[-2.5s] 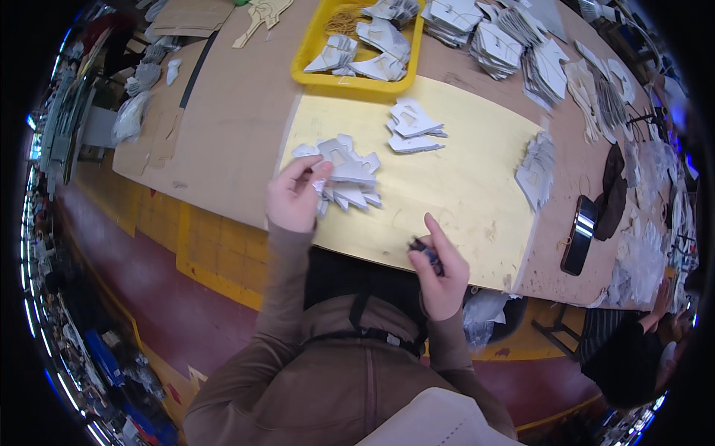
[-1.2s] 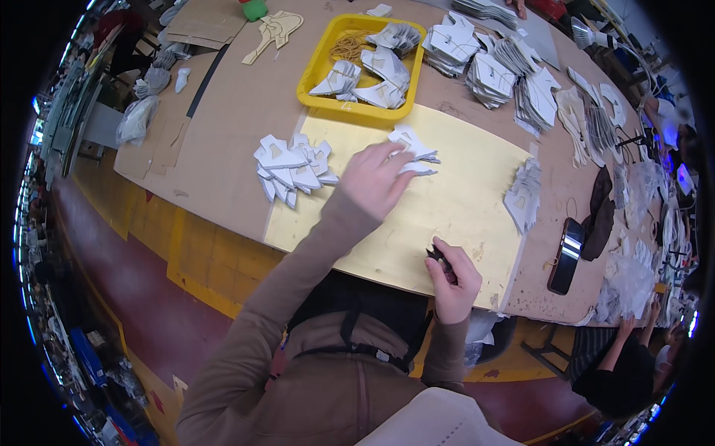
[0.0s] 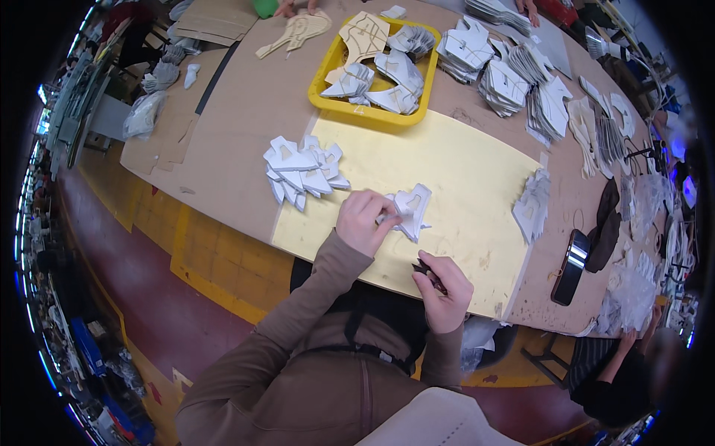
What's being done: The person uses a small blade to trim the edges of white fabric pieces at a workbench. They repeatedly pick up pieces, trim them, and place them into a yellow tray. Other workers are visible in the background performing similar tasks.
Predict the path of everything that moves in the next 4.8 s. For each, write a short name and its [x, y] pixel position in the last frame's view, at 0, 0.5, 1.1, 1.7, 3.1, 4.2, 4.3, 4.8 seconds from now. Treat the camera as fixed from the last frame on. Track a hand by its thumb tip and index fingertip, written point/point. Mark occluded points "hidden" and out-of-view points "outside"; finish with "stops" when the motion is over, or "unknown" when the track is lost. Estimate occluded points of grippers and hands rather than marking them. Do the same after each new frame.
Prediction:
small black thread snips: [430, 277] [418, 264] [424, 263] [424, 264] [423, 261] [415, 262] [420, 261] [425, 267]
white fabric piece with cutout: [402, 209] [401, 232] [407, 239] [407, 242] [405, 237] [412, 235] [412, 229] [404, 227]
left hand: [396, 222]/[390, 206] [396, 247]/[399, 228] [402, 258]/[403, 218] [404, 262]/[402, 234] [403, 256]/[400, 231] [399, 249]/[398, 233] [398, 244]/[397, 228] [387, 233]/[384, 221]
right hand: [414, 275]/[421, 252] [410, 269]/[417, 248] [414, 263]/[423, 243] [413, 265]/[423, 244] [412, 260]/[422, 239] [417, 262]/[415, 246] [420, 260]/[418, 245] [391, 275]/[385, 253]

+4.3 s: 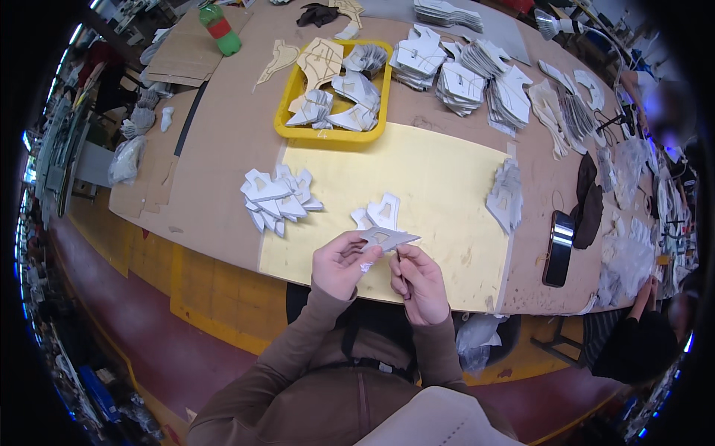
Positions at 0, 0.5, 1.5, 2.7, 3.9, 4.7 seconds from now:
small black thread snips: [400, 268] [406, 273] [417, 283] [414, 280] [409, 275] [420, 278]
white fabric piece with cutout: [387, 239] [380, 238] [275, 189] stops
white fabric piece with cutout: [362, 219] [362, 219] [366, 238] [382, 236] [382, 248] [389, 258]
white fabric piece with cutout: hidden hidden [367, 241] [384, 238] [389, 253] [391, 241]
left hand: [377, 254]/[373, 239] [365, 246]/[361, 235] [371, 239]/[363, 217] [362, 241]/[364, 222] [377, 253]/[376, 230] [376, 253]/[372, 245]
right hand: [400, 267]/[396, 252] [374, 285]/[364, 265] [405, 285]/[407, 263] [403, 281]/[403, 261] [397, 279]/[403, 246] [410, 283]/[407, 261]

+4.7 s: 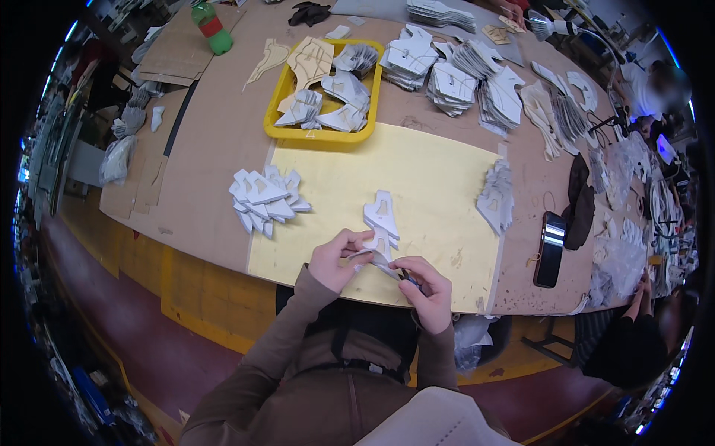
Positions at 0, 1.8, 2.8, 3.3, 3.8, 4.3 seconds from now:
small black thread snips: [410, 280] [397, 270] [397, 270] [397, 271] [397, 271] [435, 247]
white fabric piece with cutout: [378, 260] hidden [382, 250] [383, 250] [384, 251] [420, 196]
right hand: [399, 285]/[396, 263] [389, 271]/[392, 253] [388, 272]/[391, 254] [389, 273]/[391, 255] [389, 273]/[392, 255] [421, 248]/[423, 226]

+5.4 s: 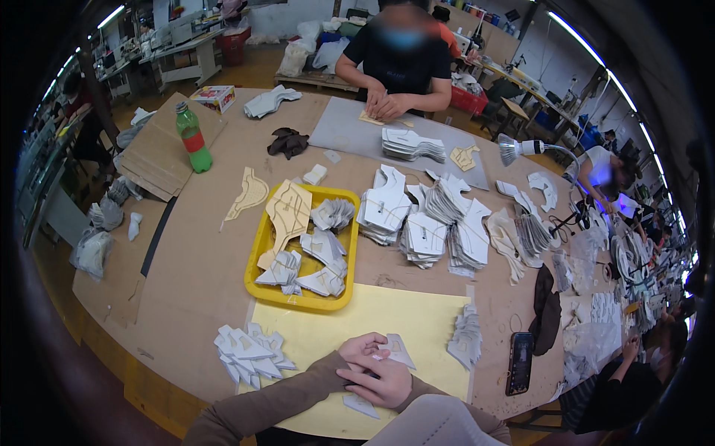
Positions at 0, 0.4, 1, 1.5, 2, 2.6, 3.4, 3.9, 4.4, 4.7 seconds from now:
small black thread snips: [387, 375] [380, 366] [394, 360] hidden hidden [515, 439] [483, 421] [449, 398] [385, 419] [384, 419]
white fabric piece with cutout: [397, 350] [389, 339] [385, 333] [379, 339] [380, 328] [328, 323] [300, 350] [359, 384] [368, 404] [369, 405]
left hand: [384, 353]/[385, 345] [377, 355]/[383, 343] [378, 359]/[383, 342] [382, 359]/[384, 337] [378, 339]/[377, 326] [328, 333]/[326, 316] [297, 358]/[296, 344] [351, 397]/[350, 378] [364, 417]/[359, 393] [364, 419]/[359, 396]
right hand: [354, 388]/[342, 373] [371, 366]/[367, 347] [373, 363]/[371, 352] [372, 365]/[371, 357] [395, 373]/[392, 369] [516, 427]/[515, 427] [517, 432]/[521, 430] [444, 401]/[451, 384] [380, 420]/[380, 407] [376, 420]/[378, 405]

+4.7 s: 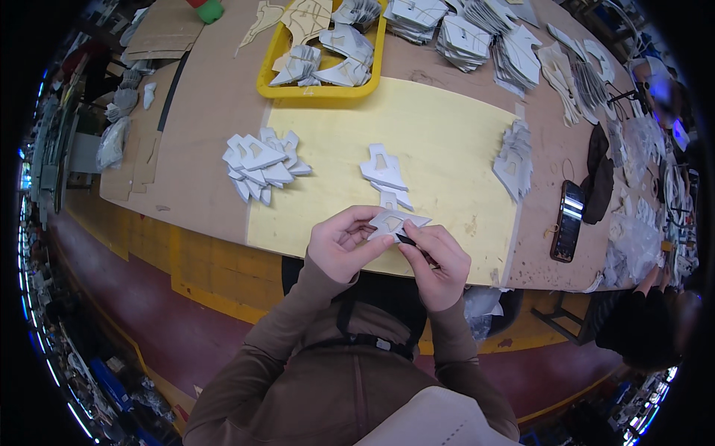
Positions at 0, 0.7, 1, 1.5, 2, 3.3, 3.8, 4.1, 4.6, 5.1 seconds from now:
small black thread snips: [412, 244] [421, 239] [409, 245] [377, 253] [407, 243] [410, 251] [409, 247] [406, 244] [427, 237] [447, 243]
white fabric piece with cutout: [395, 223] [399, 225] [383, 209] [371, 218] [368, 217] [369, 230] [368, 228] [368, 226] [351, 211] [266, 169]
left hand: [387, 241]/[385, 210] [387, 242]/[379, 210] [377, 222]/[372, 201] [366, 229]/[364, 210] [369, 232]/[370, 211] [371, 246]/[379, 230] [370, 243]/[378, 227] [370, 242]/[377, 223] [339, 217]/[343, 199] [365, 214]/[354, 187]
right hand: [403, 246]/[405, 221] [402, 243]/[400, 228] [400, 257]/[400, 237] [383, 263]/[368, 233] [396, 246]/[398, 222] [392, 255]/[394, 234] [392, 252]/[393, 232] [387, 248]/[390, 227] [410, 243]/[419, 218] [445, 238]/[449, 214]

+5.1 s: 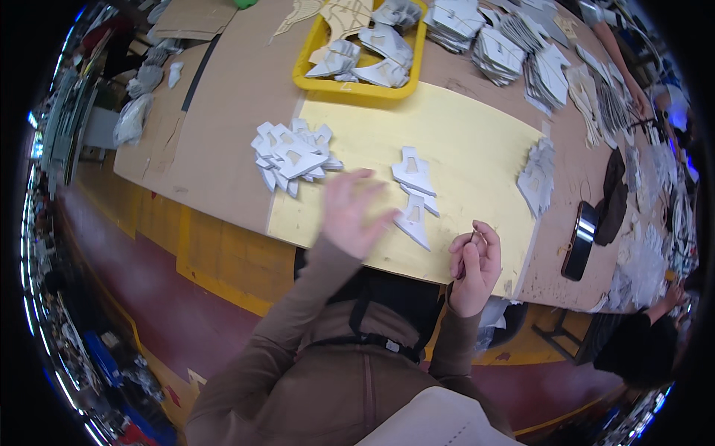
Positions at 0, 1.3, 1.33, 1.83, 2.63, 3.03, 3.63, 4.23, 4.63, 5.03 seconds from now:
small black thread snips: [468, 251] [425, 249] [425, 245] [420, 239] [428, 247] [379, 250] [429, 249] [430, 240] [431, 241] [419, 247]
white fabric piece with cutout: [412, 221] [414, 231] [414, 226] [419, 224] [401, 210] [395, 218] [302, 162] [305, 165] [289, 150] [289, 150]
left hand: [390, 215]/[382, 187] [400, 245]/[399, 223] [400, 243]/[399, 222] [399, 241]/[396, 219] [390, 223]/[384, 210] [379, 220]/[376, 212] [301, 172]/[297, 161] [307, 178]/[303, 171] [337, 188]/[329, 173] [402, 186]/[394, 170]
right hand: [467, 246]/[472, 223] [414, 253]/[424, 230] [414, 251]/[424, 228] [411, 245]/[420, 225] [420, 256]/[422, 245] [388, 263]/[379, 235] [421, 253]/[417, 230] [423, 245]/[422, 224] [421, 244]/[420, 224] [409, 250]/[408, 230]

